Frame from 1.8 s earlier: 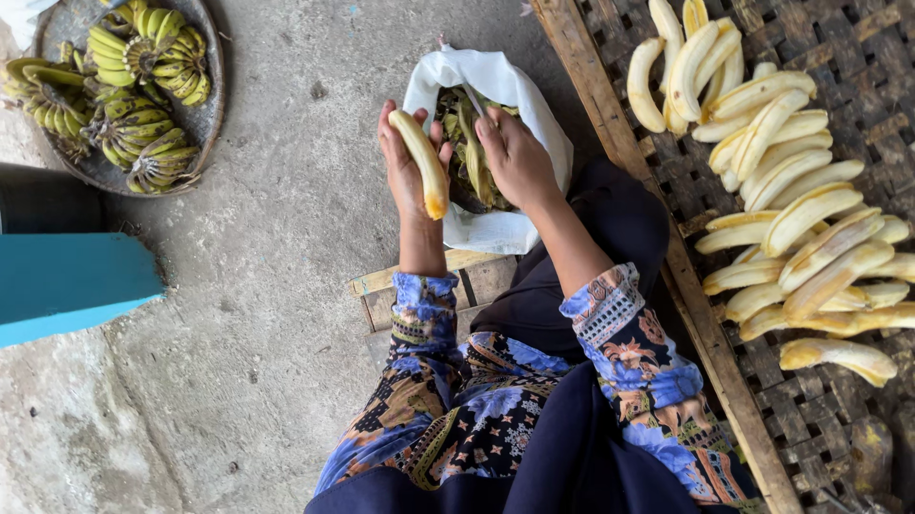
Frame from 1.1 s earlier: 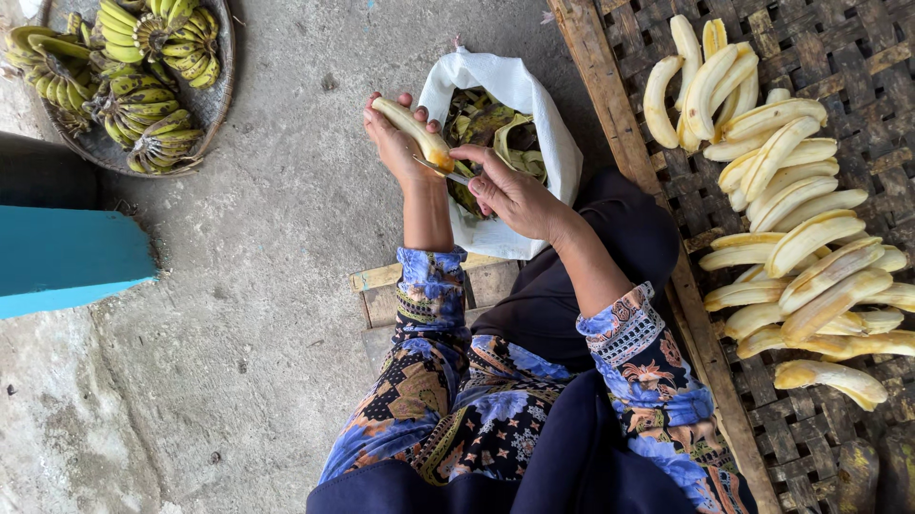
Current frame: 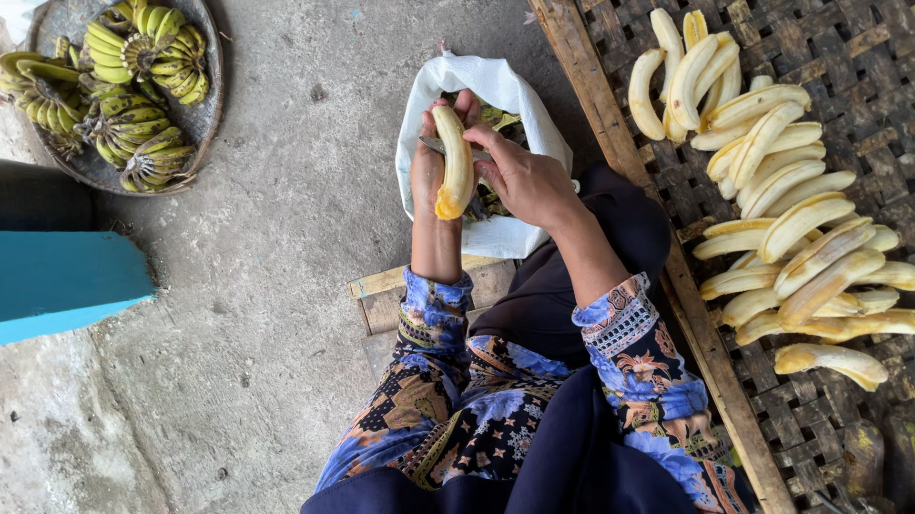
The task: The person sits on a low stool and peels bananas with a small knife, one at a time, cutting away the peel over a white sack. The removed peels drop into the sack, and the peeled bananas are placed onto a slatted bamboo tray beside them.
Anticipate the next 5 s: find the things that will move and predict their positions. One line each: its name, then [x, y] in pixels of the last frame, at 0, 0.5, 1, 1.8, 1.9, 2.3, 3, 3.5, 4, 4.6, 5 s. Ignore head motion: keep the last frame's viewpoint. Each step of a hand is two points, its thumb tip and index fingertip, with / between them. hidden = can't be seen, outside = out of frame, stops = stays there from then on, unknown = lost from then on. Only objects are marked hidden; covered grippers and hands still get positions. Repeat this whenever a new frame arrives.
small kitchen knife: [449, 148] [463, 140] [461, 119] outside outside [870, 446] outside outside [655, 204] [501, 190] [454, 152]
peeled banana: [456, 160] [453, 176] [447, 167] [813, 308] [845, 329] [900, 331] [855, 349] stops
small ripe banana: hidden hidden hidden outside outside [904, 461] outside outside [619, 153] [495, 179] [462, 169]
left hand: [422, 112]/[444, 103] [435, 129]/[456, 114] [428, 108]/[456, 97] [857, 257]/[865, 223] [889, 298]/outside [845, 360]/[895, 331] [799, 484]/[847, 473] [913, 491]/[905, 475] [621, 185]/[621, 135] [513, 207]/[501, 161] [483, 188]/[468, 150]
right hand: [478, 168]/[473, 134] [477, 160]/[474, 123] [482, 144]/[472, 106] outside outside [828, 440]/[847, 468] outside outside [660, 237]/[690, 176] [518, 213]/[526, 166] [475, 174]/[492, 160]

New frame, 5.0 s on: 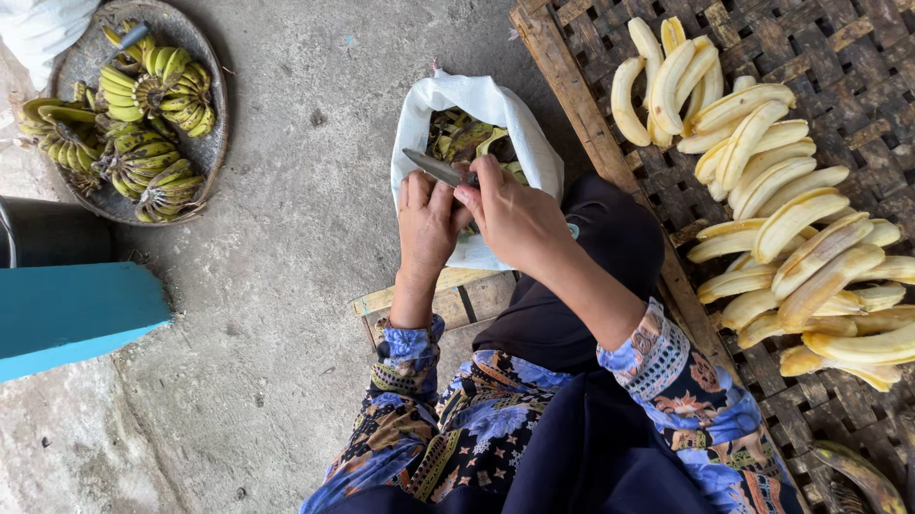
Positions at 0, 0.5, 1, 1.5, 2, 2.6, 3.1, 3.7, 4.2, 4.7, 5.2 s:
small kitchen knife: [443, 170] [457, 144] [444, 149] [426, 141] [452, 134] [454, 140] [506, 96] [452, 161] [454, 143] [464, 141] [531, 235]
small ripe banana: [452, 186] [346, 202] [418, 197] [424, 179] [430, 171] [433, 169] [457, 186] [430, 187] [433, 185] [440, 189] [496, 157]
left hand: [476, 202]/[458, 166] [328, 220]/[316, 185] [372, 183]/[398, 158] [398, 164]/[414, 139] [432, 158]/[398, 128] [390, 152]/[399, 137] [428, 150]/[442, 124] [399, 159]/[426, 132] [408, 156]/[443, 130] [417, 159]/[418, 135] [447, 113]/[462, 99]
right hand: [464, 190]/[481, 176] [469, 155]/[486, 163] [430, 169]/[447, 165] [434, 163]/[446, 162] [451, 148]/[459, 152] [442, 161]/[449, 155] [477, 124]/[485, 125] [444, 190]/[453, 184] [450, 174]/[451, 172] [464, 167]/[474, 139] [541, 244]/[530, 201]

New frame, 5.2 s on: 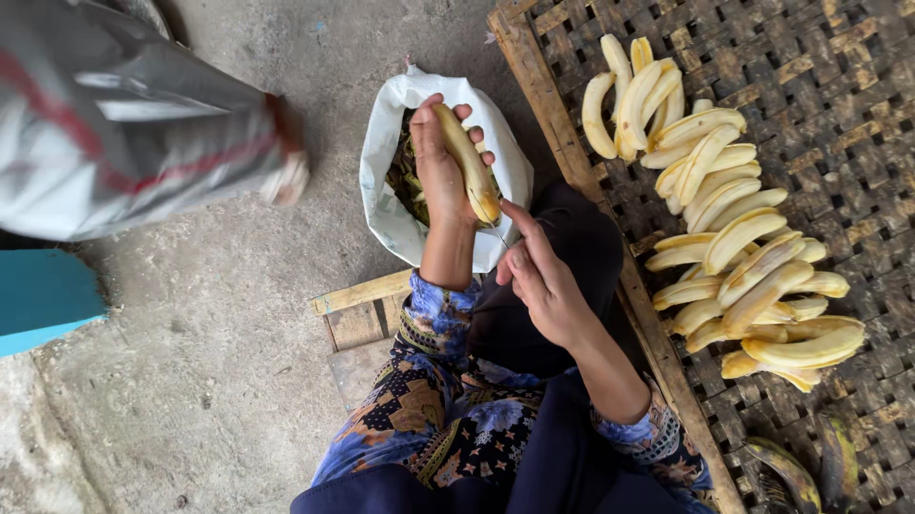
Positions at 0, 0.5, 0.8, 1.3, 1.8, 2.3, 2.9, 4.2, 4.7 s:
small kitchen knife: [502, 240] [504, 250] [497, 239] [494, 222] [489, 198] [495, 178] [837, 335] [868, 436] [700, 269]
small ripe banana: [469, 160] [490, 180] [497, 193] [510, 213] [503, 228] [480, 228] [611, 282] [812, 332] [812, 332]
small ripe banana: [839, 460] [839, 460] [839, 460] [839, 460] [839, 460] [839, 460] [839, 460] [862, 436] [658, 242]
left hand: [421, 112]/[437, 99] [448, 127]/[466, 114] [453, 138]/[472, 124] [472, 153]/[498, 143] [491, 171]/[509, 166] [468, 170]/[504, 154] [662, 228]/[679, 231] [763, 365]/[789, 345] [679, 266]/[681, 216]
right hand: [511, 250]/[502, 206] [521, 272]/[522, 224] [523, 266]/[531, 218] [526, 251]/[531, 205] [526, 228]/[527, 182] [521, 202]/[502, 165] [810, 364]/[865, 342] [820, 441]/[849, 465] [662, 302]/[713, 269]

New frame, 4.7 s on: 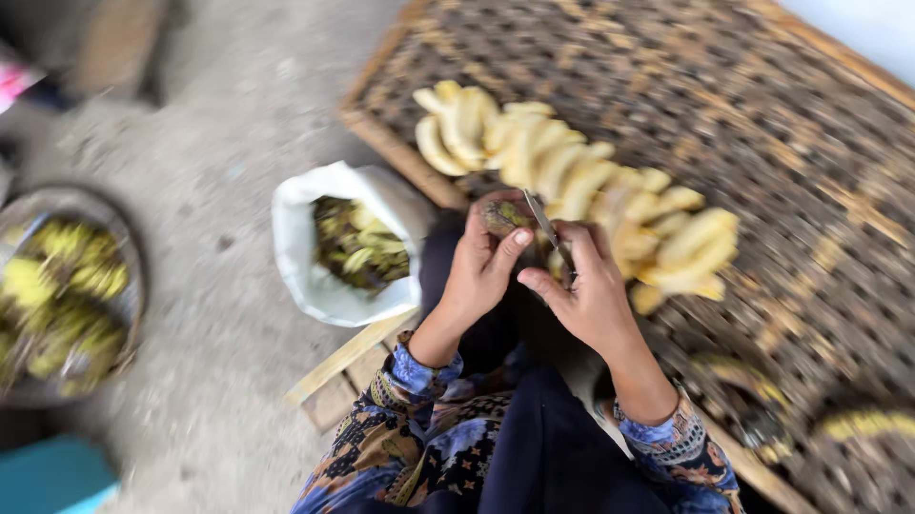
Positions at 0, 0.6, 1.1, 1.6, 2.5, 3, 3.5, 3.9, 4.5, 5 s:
small kitchen knife: [546, 228] [310, 250] [314, 234] [354, 226] [322, 243] [336, 218] [363, 181] [332, 220] [330, 272] [315, 269]
small ripe banana: [509, 221] [322, 256] [333, 260] [211, 295] [340, 271] [346, 267] [335, 269] [321, 264] [309, 251] [319, 249]
left hand: [530, 233]/[517, 194] [338, 259]/[308, 231] [343, 255]/[324, 240] [190, 322]/[154, 313] [298, 267]/[310, 233] [312, 253]/[332, 230] [324, 258]/[303, 235] [272, 254]/[277, 234] [252, 258]/[253, 239] [264, 248]/[266, 230]
right hand: [532, 267]/[556, 223] [333, 259]/[322, 223] [332, 241]/[346, 234] [362, 234]/[381, 234] [331, 251]/[344, 250] [333, 239]/[341, 245] [351, 210]/[352, 220] [347, 231]/[351, 220] [345, 275]/[328, 256] [342, 275]/[330, 248]

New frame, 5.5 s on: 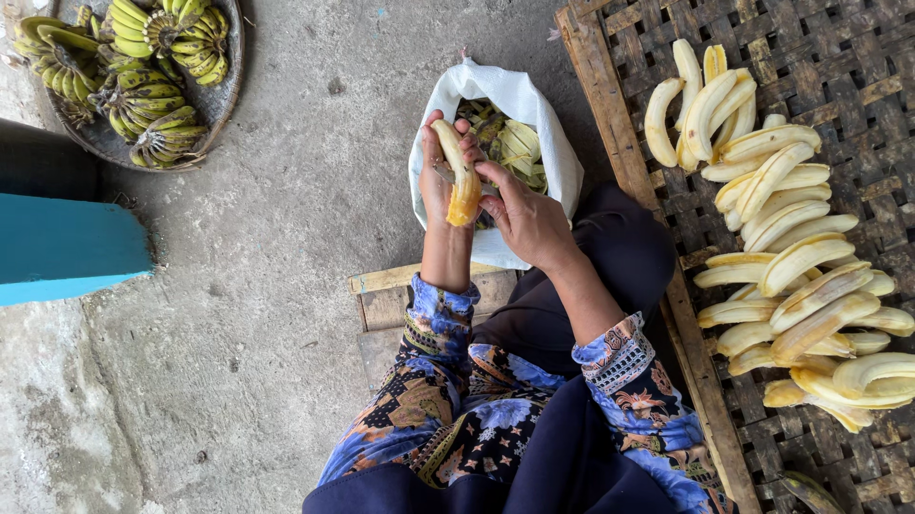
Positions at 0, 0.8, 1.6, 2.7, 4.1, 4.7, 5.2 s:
small kitchen knife: [457, 171] [476, 157] [501, 199] outside [888, 494] [714, 341] [548, 193]
small ripe banana: [462, 171] [475, 204] [489, 195] [812, 322] [893, 362] stops
small ripe banana: [812, 493] [812, 493] [812, 493] [812, 493] [865, 463] [614, 180] [497, 172]
dark banana bunch stem: hidden hidden outside outside [847, 482] [865, 459] [884, 433]
left hand: [420, 130]/[438, 113] [454, 150]/[482, 142] [471, 140]/[492, 129] [858, 331]/outside [817, 456]/[882, 452] [560, 173]/[555, 121] [450, 173]/[449, 153]
right hand: [484, 200]/[484, 164] [503, 183]/[500, 150] [503, 211]/[504, 190] outside [823, 466]/[848, 475] [883, 424]/outside [561, 223]/[575, 169]

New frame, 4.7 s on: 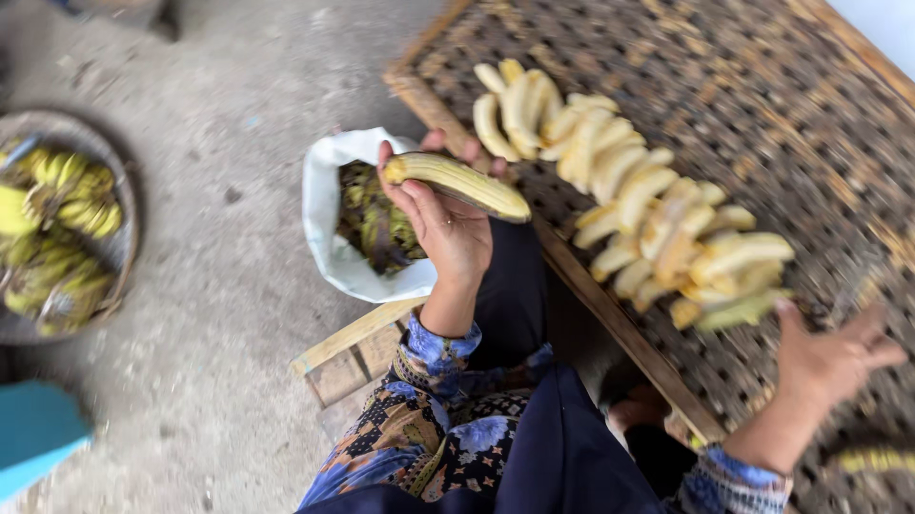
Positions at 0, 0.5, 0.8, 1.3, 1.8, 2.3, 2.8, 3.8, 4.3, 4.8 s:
small kitchen knife: [607, 285] [416, 215] [411, 176] [411, 175] [402, 80] [368, 179] [356, 239] [394, 144] [399, 223] [396, 260]
small ripe banana: [457, 184] [377, 214] [372, 216] [385, 246] [394, 267] [388, 247] [382, 246] [382, 258] [351, 212] [362, 218]
dark banana bunch stem: [765, 335] [757, 306] stops
left hand: [409, 194]/[393, 155] [334, 228]/[330, 213] [337, 245]/[324, 228] [336, 215]/[379, 204] [364, 238]/[396, 234] [350, 227]/[376, 219] [340, 227]/[368, 219] [352, 235]/[378, 225] [293, 205]/[305, 165] [305, 190]/[314, 167]
right hand: [785, 304]/[873, 304] [436, 235]/[430, 188] [424, 203]/[419, 174] [415, 190]/[413, 171] [414, 110]/[418, 101] [378, 200]/[382, 165] [380, 243]/[377, 229] [397, 167]/[400, 157] [403, 217]/[384, 206] [416, 272]/[398, 232]

